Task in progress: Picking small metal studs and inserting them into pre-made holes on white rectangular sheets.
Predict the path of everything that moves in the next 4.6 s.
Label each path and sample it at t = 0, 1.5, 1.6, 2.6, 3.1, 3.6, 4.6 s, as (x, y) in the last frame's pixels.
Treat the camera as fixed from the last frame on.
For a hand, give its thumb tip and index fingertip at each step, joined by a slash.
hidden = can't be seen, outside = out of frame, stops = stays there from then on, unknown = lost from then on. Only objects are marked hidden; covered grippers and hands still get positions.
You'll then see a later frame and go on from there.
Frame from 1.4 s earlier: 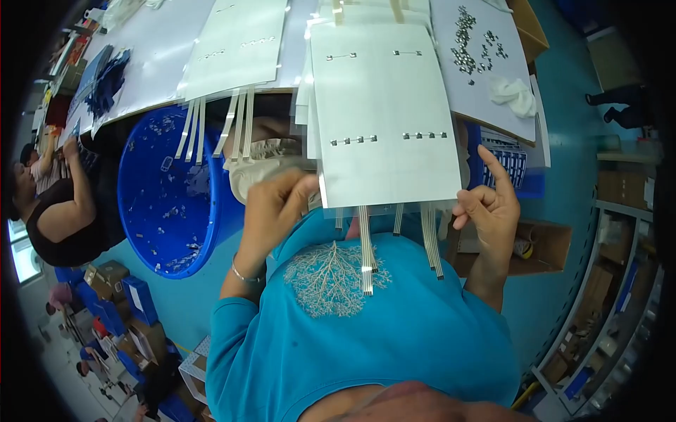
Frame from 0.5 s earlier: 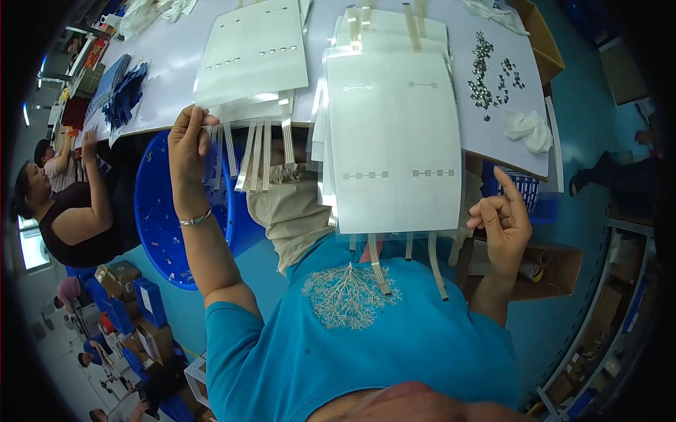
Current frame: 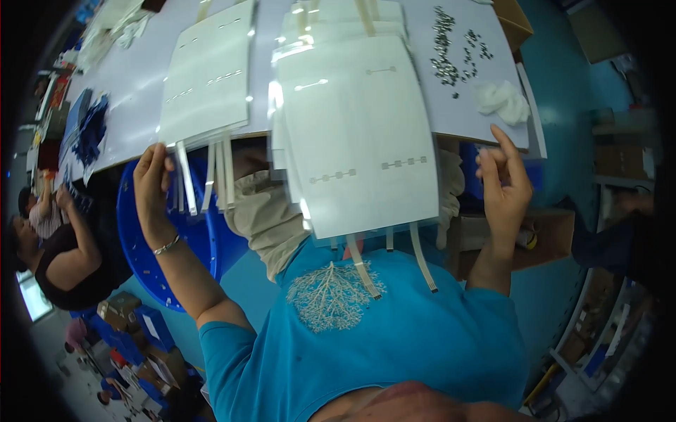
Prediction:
left hand: (157, 146)/(168, 148) (322, 165)/(312, 114) (319, 162)/(308, 113) (321, 150)/(307, 109) (326, 149)/(308, 106) (333, 153)/(304, 112) (339, 155)/(306, 121)
right hand: (480, 152)/(488, 124) (466, 114)/(467, 102) (466, 115)/(468, 104) (471, 122)/(471, 110) (470, 128)/(469, 113) (403, 132)/(396, 106) (337, 130)/(334, 122)

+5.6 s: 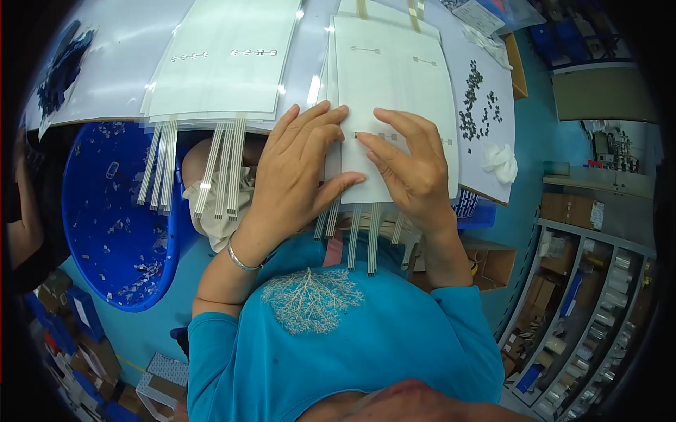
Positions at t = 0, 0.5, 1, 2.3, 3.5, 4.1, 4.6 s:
left hand: (360, 175)/(339, 133) (358, 174)/(336, 135) (345, 175)/(348, 129) (343, 170)/(345, 129) (347, 169)/(348, 127) (350, 173)/(358, 132) (349, 170)/(354, 122)
right hand: (373, 154)/(363, 134) (368, 152)/(355, 138) (474, 168)/(476, 156) (470, 169)/(471, 157) (453, 152)/(456, 139) (466, 147)/(468, 135) (461, 155)/(464, 144)

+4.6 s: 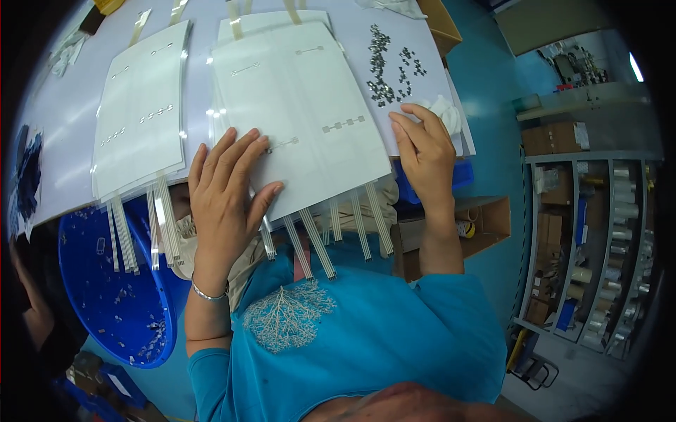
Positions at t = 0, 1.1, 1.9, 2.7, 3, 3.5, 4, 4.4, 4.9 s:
small metal stud: (390, 114) (285, 146) stops
small metal stud: hidden hidden (391, 113) (346, 129) (297, 141) stops
small metal stud: hidden hidden hidden hidden hidden hidden (391, 114) (359, 127) (342, 129)
left hand: (278, 183)/(264, 138) (288, 180)/(264, 133) (289, 182)/(283, 140) (292, 182)/(287, 144) (293, 183)/(286, 139) (297, 182)/(285, 134) (300, 184)/(294, 141) (298, 185)/(289, 138) (297, 185)/(284, 132)
right hand: (392, 127)/(392, 114) (323, 151)/(313, 136) (400, 120)/(396, 109) (367, 141)/(357, 124) (320, 153)/(307, 137) (368, 138)/(365, 115) (402, 125)/(399, 111) (371, 140)/(366, 123) (335, 155)/(327, 137)

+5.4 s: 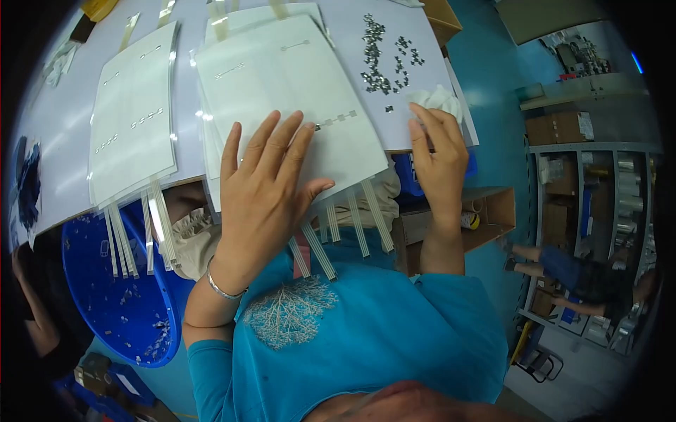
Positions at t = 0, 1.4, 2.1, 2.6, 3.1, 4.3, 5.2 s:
small metal stud: (389, 109) (328, 126) hidden hidden hidden (328, 132) hidden
small metal stud: hidden hidden (390, 111) (387, 115) (384, 119) (338, 127) hidden
right hand: (411, 122)/(411, 104) (343, 140)/(336, 122) (436, 120)/(437, 108) (395, 110)/(396, 106) (392, 124)/(391, 114) (351, 142)/(345, 123) (345, 155)/(344, 129)

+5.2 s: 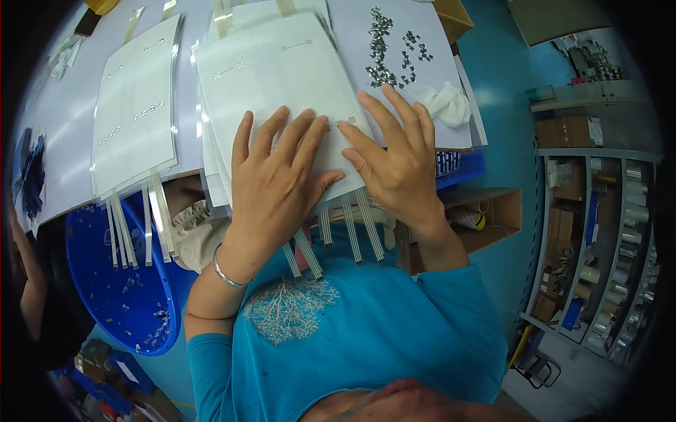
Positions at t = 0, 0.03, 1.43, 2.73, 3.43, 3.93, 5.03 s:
left hand: (331, 173)/(322, 116) (331, 173)/(321, 116) (332, 168)/(333, 123) (329, 166)/(329, 116) (329, 180)/(322, 124) (327, 179)/(319, 125) (336, 168)/(342, 127)
right hand: (346, 151)/(344, 125) (344, 152)/(342, 126) (404, 102)/(404, 84) (408, 129)/(408, 116) (370, 141)/(350, 124) (374, 134)/(348, 127) (398, 140)/(373, 123)

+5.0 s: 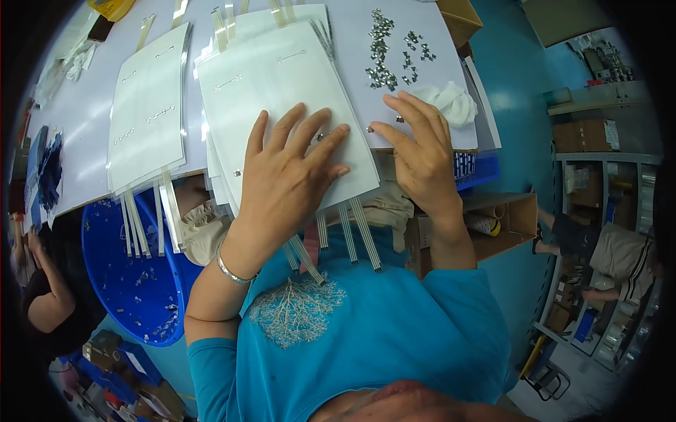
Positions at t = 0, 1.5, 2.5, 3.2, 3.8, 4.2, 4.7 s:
white sheet with ribbon tails: (286, 122) (285, 142) (280, 134) stops
small metal stud: (370, 129) (347, 149) (347, 149) hidden hidden hidden hidden
left hand: (340, 168)/(344, 128) (283, 133)/(280, 98) (285, 131)/(280, 98) (283, 117)/(277, 83) (279, 114)/(272, 81) (280, 110)/(272, 78) (281, 107)/(274, 76)
right hand: (403, 141)/(376, 124) (360, 98)/(328, 84) (342, 82)/(318, 61) (375, 151)/(350, 131) (378, 142)/(355, 123) (374, 136)/(353, 122) (365, 141)/(349, 127)

